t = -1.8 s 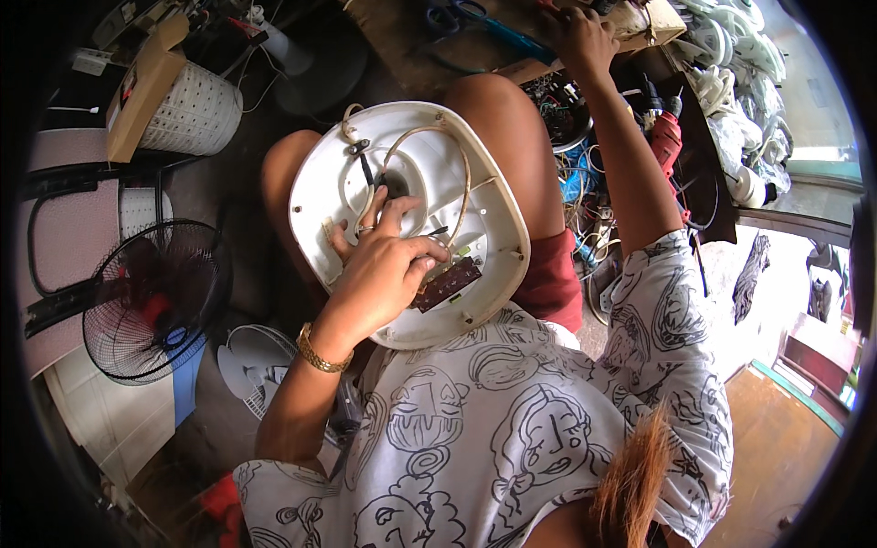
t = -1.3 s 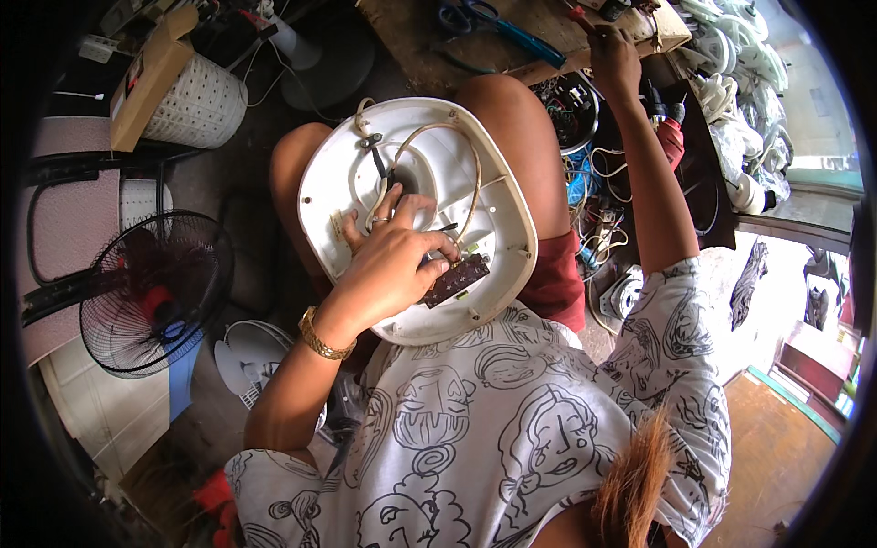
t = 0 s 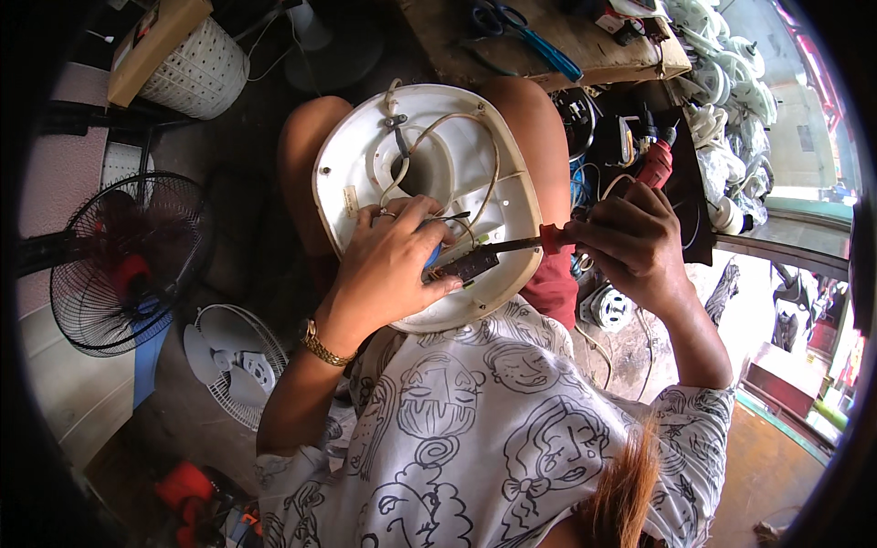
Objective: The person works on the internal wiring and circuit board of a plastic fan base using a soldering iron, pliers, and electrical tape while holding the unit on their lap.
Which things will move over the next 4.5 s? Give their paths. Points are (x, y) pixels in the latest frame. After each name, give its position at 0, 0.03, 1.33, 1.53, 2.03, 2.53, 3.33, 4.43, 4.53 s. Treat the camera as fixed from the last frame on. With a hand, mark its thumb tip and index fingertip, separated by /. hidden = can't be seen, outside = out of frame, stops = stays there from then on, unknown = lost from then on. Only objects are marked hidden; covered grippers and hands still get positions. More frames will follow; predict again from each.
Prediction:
red-handled soldering iron: (551, 238) (551, 239) (529, 244) (528, 240) (536, 233) (532, 238) (535, 241) (524, 239) (521, 235)
right hand: (584, 246)/(569, 230) (585, 245)/(569, 230) (569, 253)/(554, 238) (570, 240)/(555, 227) (579, 232)/(561, 222) (575, 239)/(548, 228) (578, 250)/(553, 233) (568, 241)/(537, 230) (557, 241)/(536, 226)

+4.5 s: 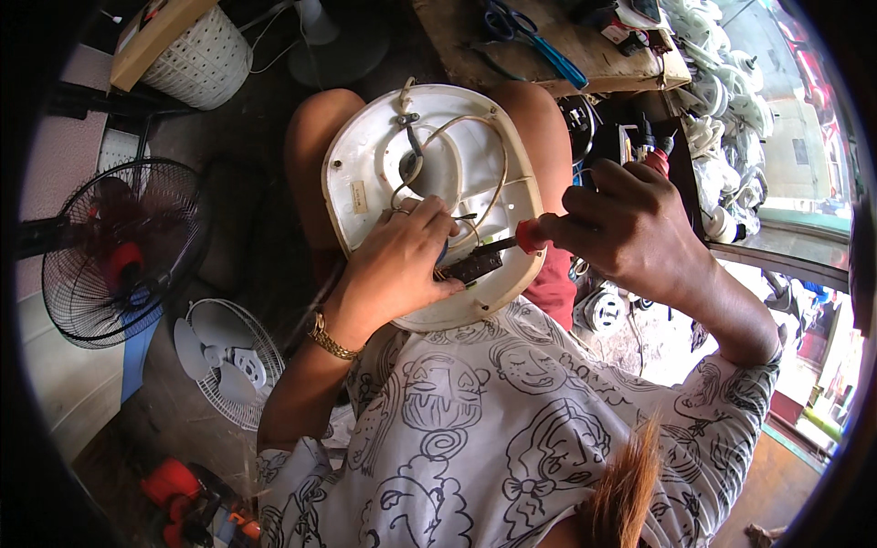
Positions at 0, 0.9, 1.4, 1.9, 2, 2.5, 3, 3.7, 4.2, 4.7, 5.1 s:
red-handled soldering iron: (530, 236) (573, 184) (549, 234) (546, 233) (546, 233) (533, 239) (529, 240) (561, 228) (552, 237) (542, 239) (545, 240)
left hand: (450, 285)/(448, 228) (450, 286)/(446, 224) (450, 287)/(450, 226) (452, 287)/(450, 225) (453, 288)/(451, 226) (452, 288)/(450, 228) (452, 287)/(459, 230) (459, 287)/(463, 243) (453, 284)/(457, 227) stops
right hand: (564, 242)/(546, 227) (596, 198)/(588, 185) (576, 240)/(574, 221) (575, 238)/(573, 221) (575, 240)/(573, 221) (569, 236)/(555, 226) (556, 247)/(553, 231) (591, 250)/(582, 230) (587, 250)/(576, 233) (573, 248)/(565, 233) (569, 241)/(578, 230)

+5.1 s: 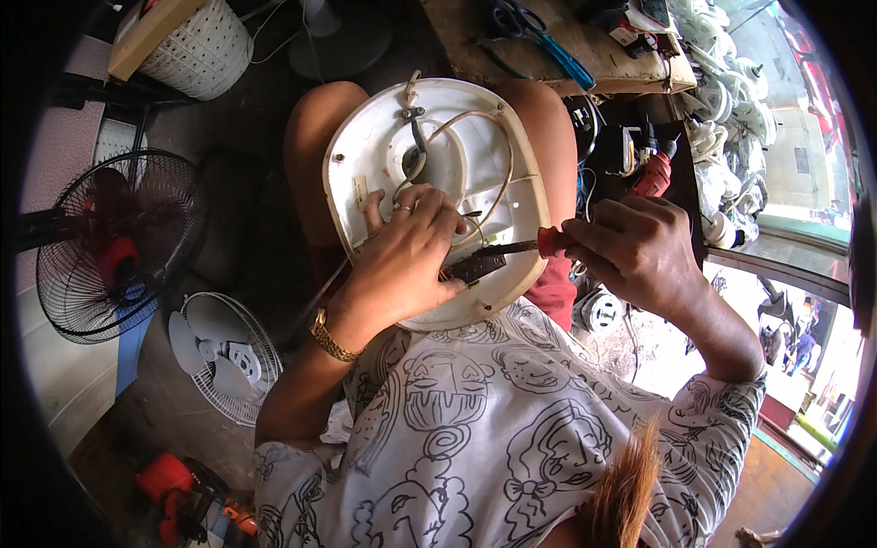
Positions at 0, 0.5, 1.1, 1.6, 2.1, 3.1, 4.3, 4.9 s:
red-handled soldering iron: (550, 242) (547, 236) (546, 239) (542, 244) (555, 246) (548, 249) (530, 248) (560, 231)
left hand: (452, 285)/(456, 221) (452, 285)/(455, 221) (455, 289)/(460, 234) (458, 249)/(466, 244) (452, 242)/(453, 231) (267, 157)/(270, 158) (265, 178)/(264, 168) (302, 172)/(299, 159)
right hand: (574, 245)/(583, 234) (579, 242)/(571, 223) (578, 243)/(569, 232) (572, 251)/(570, 237) (587, 258)/(581, 240) (584, 260)/(574, 240) (570, 255)/(570, 245) (595, 249)/(585, 224)

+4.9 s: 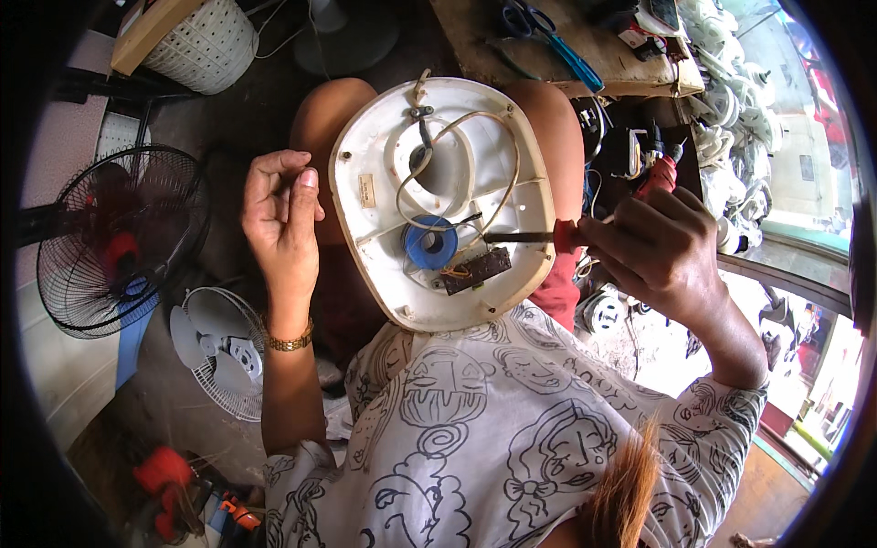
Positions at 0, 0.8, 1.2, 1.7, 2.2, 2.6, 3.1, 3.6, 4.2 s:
red-handled soldering iron: (566, 236) (566, 241) (548, 248) (561, 237) (426, 177) (338, 228) (337, 242) (352, 247) (357, 250)
blue-handled scissors: (523, 18) (523, 18) (523, 18) (523, 18) (523, 18) (507, 5) outside (527, 150) (502, 158)
left hand: (306, 172)/(304, 159) (344, 178)/(341, 173) (376, 188)/(367, 178) (397, 194)/(391, 184) (443, 214)/(480, 191) (349, 261)/(397, 238) (349, 270)/(389, 250) (366, 279)/(403, 257) (374, 279)/(408, 260)
right hand: (600, 255)/(591, 230) (595, 255)/(584, 234) (588, 255)/(573, 238) (601, 247)/(591, 227) (545, 195)/(544, 174) (522, 21)/(528, 15) outside (555, 129)/(521, 114) (512, 129)/(494, 117)

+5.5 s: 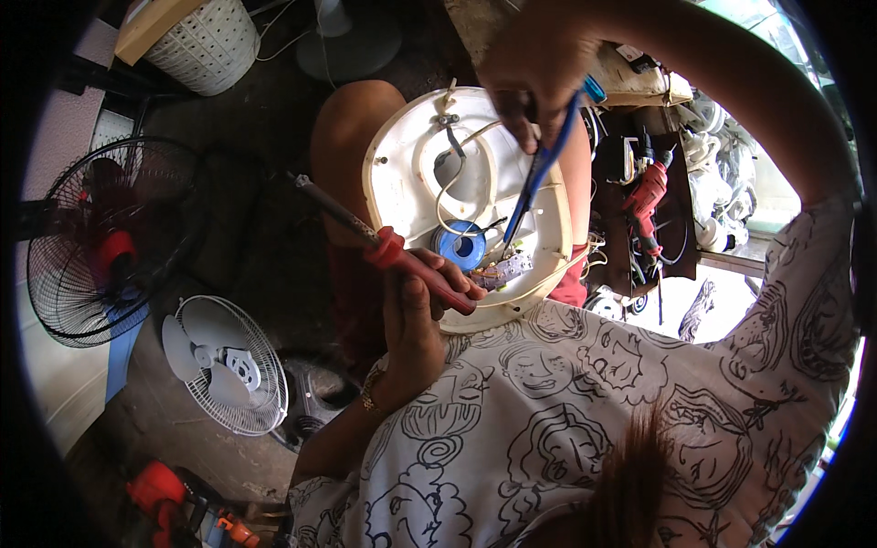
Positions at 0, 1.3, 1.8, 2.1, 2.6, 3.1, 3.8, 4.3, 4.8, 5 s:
red-handled soldering iron: (386, 249) (395, 243) (393, 242) (390, 244) (387, 242) (385, 240) (384, 241) (383, 241) (390, 197) (413, 161)
blue-handled scissors: (543, 162) (594, 202) (576, 188) (603, 240) (604, 265) (580, 266) (592, 262) (648, 224) (587, 59) (579, 50)
right hand: (574, 142)/(550, 135) (630, 199)/(594, 176) (622, 190)/(592, 170) (644, 256)/(619, 228) (636, 286)/(614, 253) (626, 295)/(609, 257) (639, 282)/(609, 252) (656, 272)/(653, 224) (597, 76)/(598, 71) (585, 70)/(589, 68)

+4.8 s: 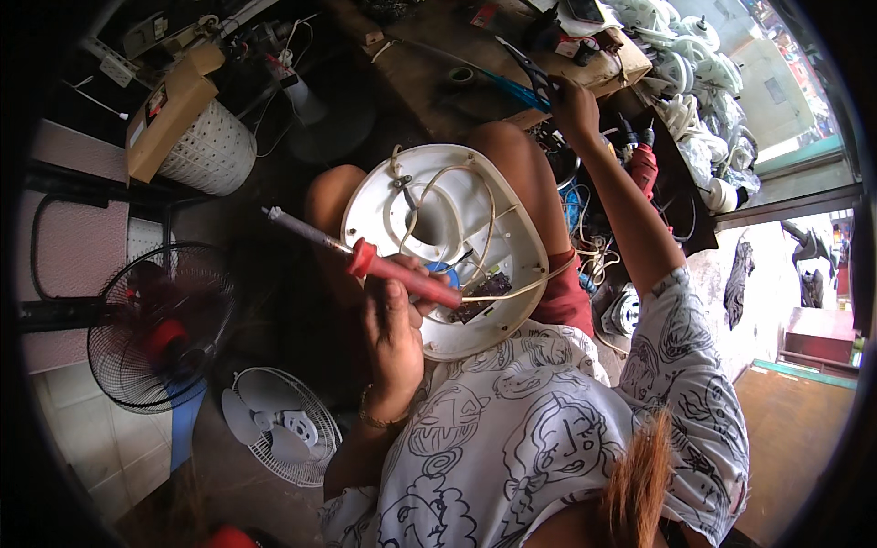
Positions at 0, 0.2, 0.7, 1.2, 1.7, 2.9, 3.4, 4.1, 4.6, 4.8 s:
red-handled soldering iron: (363, 259) (370, 227) (470, 150) (513, 215) (491, 243) (482, 217) (487, 216) (497, 176) (554, 143) (591, 83)
left hand: (384, 283)/(403, 259) (398, 250)/(404, 222) (474, 205)/(462, 196) (469, 296)/(459, 288) (479, 279)/(466, 276) (465, 253)/(464, 263) (462, 249)/(466, 262) (453, 221)/(453, 225) (434, 253)/(435, 238) (424, 278)/(432, 260)
right hand: (548, 87)/(549, 80) (538, 85)/(542, 80) (493, 206)/(487, 157) (498, 271)/(494, 251) (487, 271)/(486, 247) (480, 254)/(480, 235) (473, 247)/(478, 231) (468, 232)/(461, 214) (560, 168)/(551, 160) (595, 106)/(589, 91)

